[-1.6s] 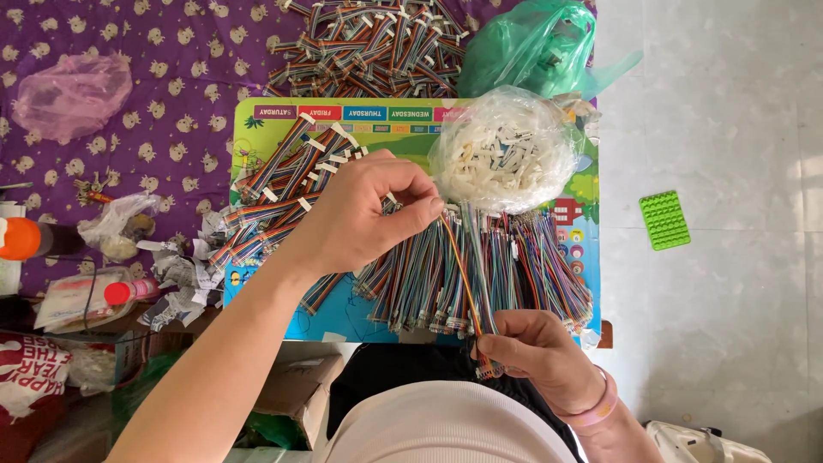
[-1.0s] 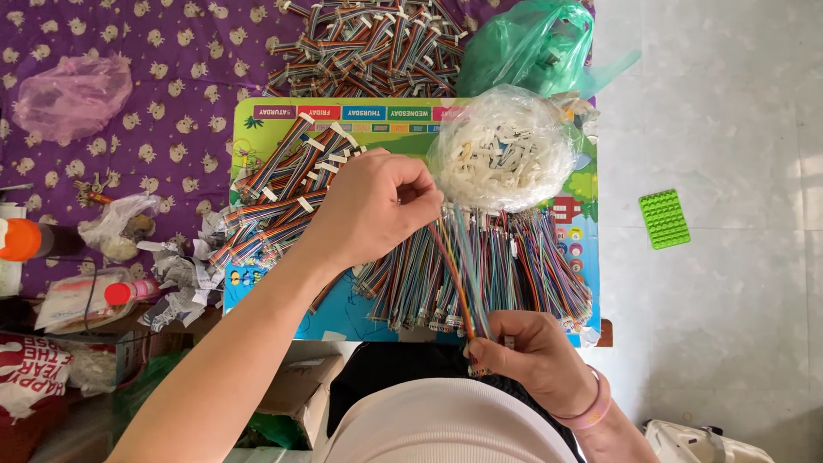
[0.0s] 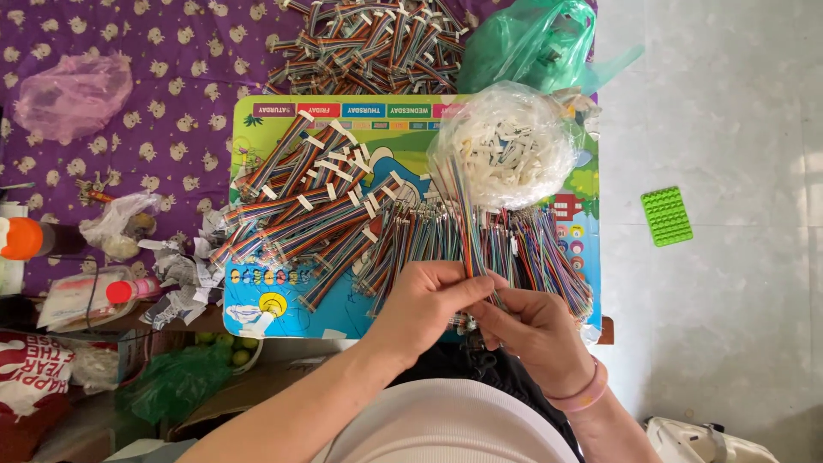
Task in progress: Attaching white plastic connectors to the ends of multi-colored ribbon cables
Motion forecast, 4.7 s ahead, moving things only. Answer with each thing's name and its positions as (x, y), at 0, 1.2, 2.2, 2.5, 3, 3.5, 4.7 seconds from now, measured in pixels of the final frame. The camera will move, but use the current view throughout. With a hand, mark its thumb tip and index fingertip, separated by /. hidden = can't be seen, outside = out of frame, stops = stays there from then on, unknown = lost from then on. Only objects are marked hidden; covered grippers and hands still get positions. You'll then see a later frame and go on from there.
multi-colored ribbon cable: (468, 244) (445, 323) (437, 327) (433, 331) (424, 320) (413, 309) (409, 336)
white plastic connector: hidden hidden hidden hidden hidden (503, 270) (488, 316)
left hand: (498, 282)/(514, 288) (501, 276)/(471, 305) (490, 278)/(486, 294) (490, 286)/(493, 300) (484, 268)/(490, 275) (469, 269)/(478, 280) (478, 333)/(465, 347)
right hand: (476, 303)/(485, 338) (503, 249)/(490, 251) (511, 251)/(476, 250) (484, 248)/(468, 255) (492, 242)/(474, 241) (508, 290)/(497, 234) (499, 317)/(482, 309)

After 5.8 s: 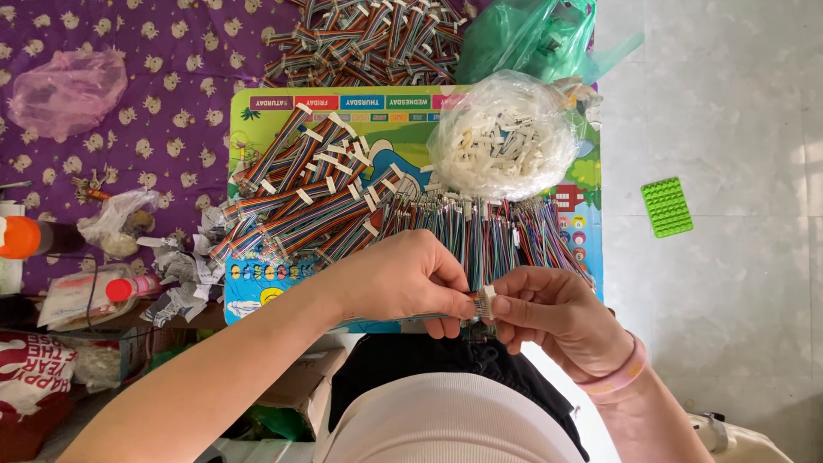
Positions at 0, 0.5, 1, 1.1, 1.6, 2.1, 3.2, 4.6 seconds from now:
multi-colored ribbon cable: (405, 318) (409, 308) (407, 311) (407, 308) (411, 297) (409, 291) (322, 193) (323, 206)
white plastic connector: (489, 302) (490, 297) (485, 297) (484, 291) (482, 280) (480, 275) hidden (347, 160)
left hand: (477, 313)/(456, 328) (470, 307)/(457, 327) (467, 304)/(438, 326) (469, 300)/(442, 322) (463, 282)/(443, 302) (459, 287)/(443, 300) (360, 188)/(357, 171) (453, 251)/(446, 261)
right hand: (497, 308)/(491, 303) (496, 304)/(493, 300) (485, 303)/(487, 300) (484, 298)/(485, 297) (487, 283)/(480, 282) (485, 281)/(478, 282) (467, 158)/(497, 139) (464, 237)/(462, 268)

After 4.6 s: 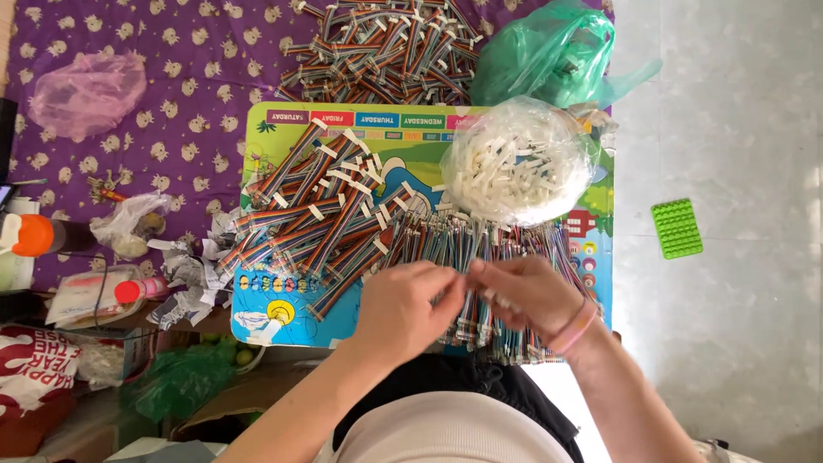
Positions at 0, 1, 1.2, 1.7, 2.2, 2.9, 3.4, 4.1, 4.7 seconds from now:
handful of white connectors: (499, 301) (519, 362) (528, 350) (558, 308) (552, 316) (538, 319) (532, 320) (528, 313) (546, 339)
multi-colored ribbon cable: (465, 286) (460, 289) (457, 324) (460, 350) (451, 354) (446, 347) (435, 339) (428, 355) (418, 346)
left hand: (463, 283)/(455, 292) (466, 241)/(478, 257) (491, 262)/(501, 265) (513, 306)/(511, 317) (513, 309)/(507, 319) (509, 301)/(514, 310) (495, 297)/(499, 311) (498, 344)/(493, 362) (486, 351)/(469, 365)
right hand: (474, 267)/(470, 298) (485, 357)/(487, 379) (510, 326)/(491, 319) (515, 278)/(507, 295) (515, 281)/(501, 311) (514, 276)/(500, 283) (524, 264)/(489, 279) (502, 319)/(483, 294) (512, 345)/(494, 324)

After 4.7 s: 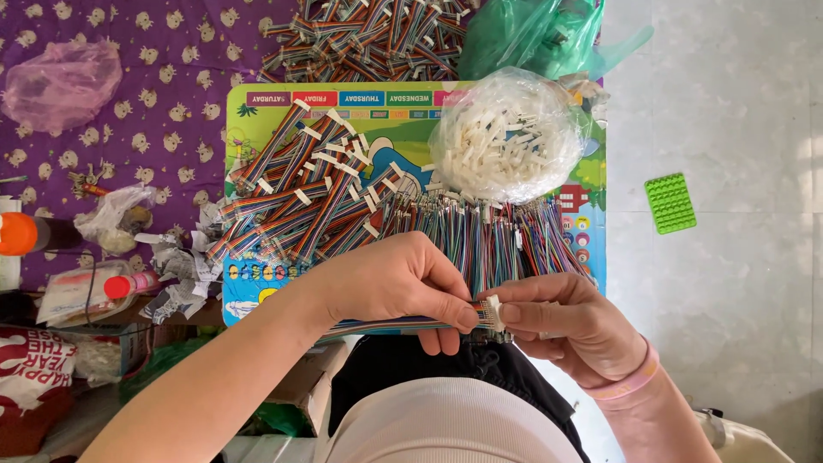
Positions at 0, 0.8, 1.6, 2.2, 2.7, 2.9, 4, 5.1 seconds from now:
handful of white connectors: (540, 313) (540, 309) (531, 308) (528, 315) (520, 318) (518, 316) (556, 294) (525, 353)
white plastic connector: (495, 313) (491, 314) (486, 315) (483, 315) (477, 315) (474, 313) hidden hidden
left hand: (478, 324)/(462, 339) (474, 327)/(455, 337) (471, 327)/(446, 335) (476, 324)/(455, 337) (460, 324)/(436, 347) (460, 317)/(433, 339) (453, 278)/(432, 289) (492, 279)/(508, 288)
right hand: (506, 319)/(487, 299) (499, 322)/(488, 305) (494, 319)/(487, 311) (486, 320)/(485, 316) (477, 321)/(477, 318) (477, 315)/(476, 314) (543, 247)/(524, 250) (500, 315)/(476, 329)

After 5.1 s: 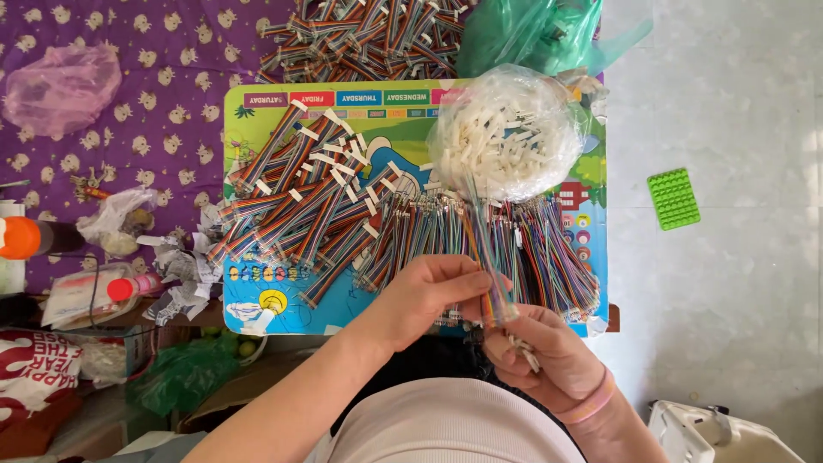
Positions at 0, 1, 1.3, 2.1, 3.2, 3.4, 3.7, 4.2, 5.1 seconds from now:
handful of white connectors: (525, 352) (549, 363) (549, 359) (548, 348) (564, 320) (564, 303) (559, 304) (548, 303) (519, 333)
multi-colored ribbon cable: (485, 255) (524, 244) (514, 287) (493, 248) (456, 321) (457, 347) (457, 343) (437, 330) (422, 340)
left hand: (490, 279)/(507, 288) (497, 284)/(522, 270) (459, 218)/(465, 181) (514, 279)/(529, 281) (512, 265)/(509, 289) (510, 293)/(498, 312) (508, 287)/(493, 306) (508, 276)/(508, 290) (490, 292)/(493, 311)
right hand: (500, 314)/(476, 329) (515, 322)/(550, 355) (530, 367)/(499, 379) (493, 331)/(541, 363) (540, 266)/(514, 268) (513, 253)/(529, 307) (511, 256)/(508, 295) (509, 245)/(503, 249) (496, 267)/(476, 269)

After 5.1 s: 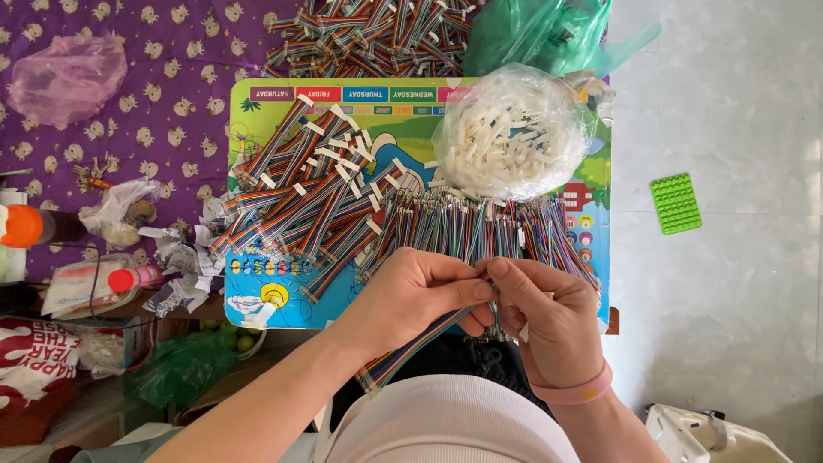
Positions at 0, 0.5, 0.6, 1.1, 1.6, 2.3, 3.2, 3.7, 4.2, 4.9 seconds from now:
handful of white connectors: (522, 331) (524, 327) (518, 332) (525, 348) (541, 333) (542, 333) (540, 324) (533, 326) (525, 326) (515, 311)
multi-colored ribbon cable: (424, 336) (422, 342) (423, 342) (413, 347) (401, 340) (398, 337) (402, 335) (401, 332) (400, 330) (399, 320)
white plastic connector: hidden hidden (496, 301) (490, 319) (487, 320) (488, 329) (491, 333) (485, 325) (479, 326) (474, 303)
left hand: (495, 289)/(497, 308) (483, 328)/(487, 337) (480, 321)/(484, 334) (475, 333)/(479, 346) (468, 339)/(457, 354) (467, 344)/(452, 356) (472, 339)/(450, 355) (474, 336)/(459, 357) (466, 332)/(439, 356) (462, 308)/(427, 320)
right hand: (500, 265)/(480, 266) (494, 285)/(488, 279) (493, 296)/(487, 288) (494, 305)/(462, 310) (497, 325)/(483, 313) (499, 336)/(485, 320) (497, 342)/(490, 328) (487, 333)/(490, 330) (479, 333)/(488, 330) (476, 310)/(480, 306)

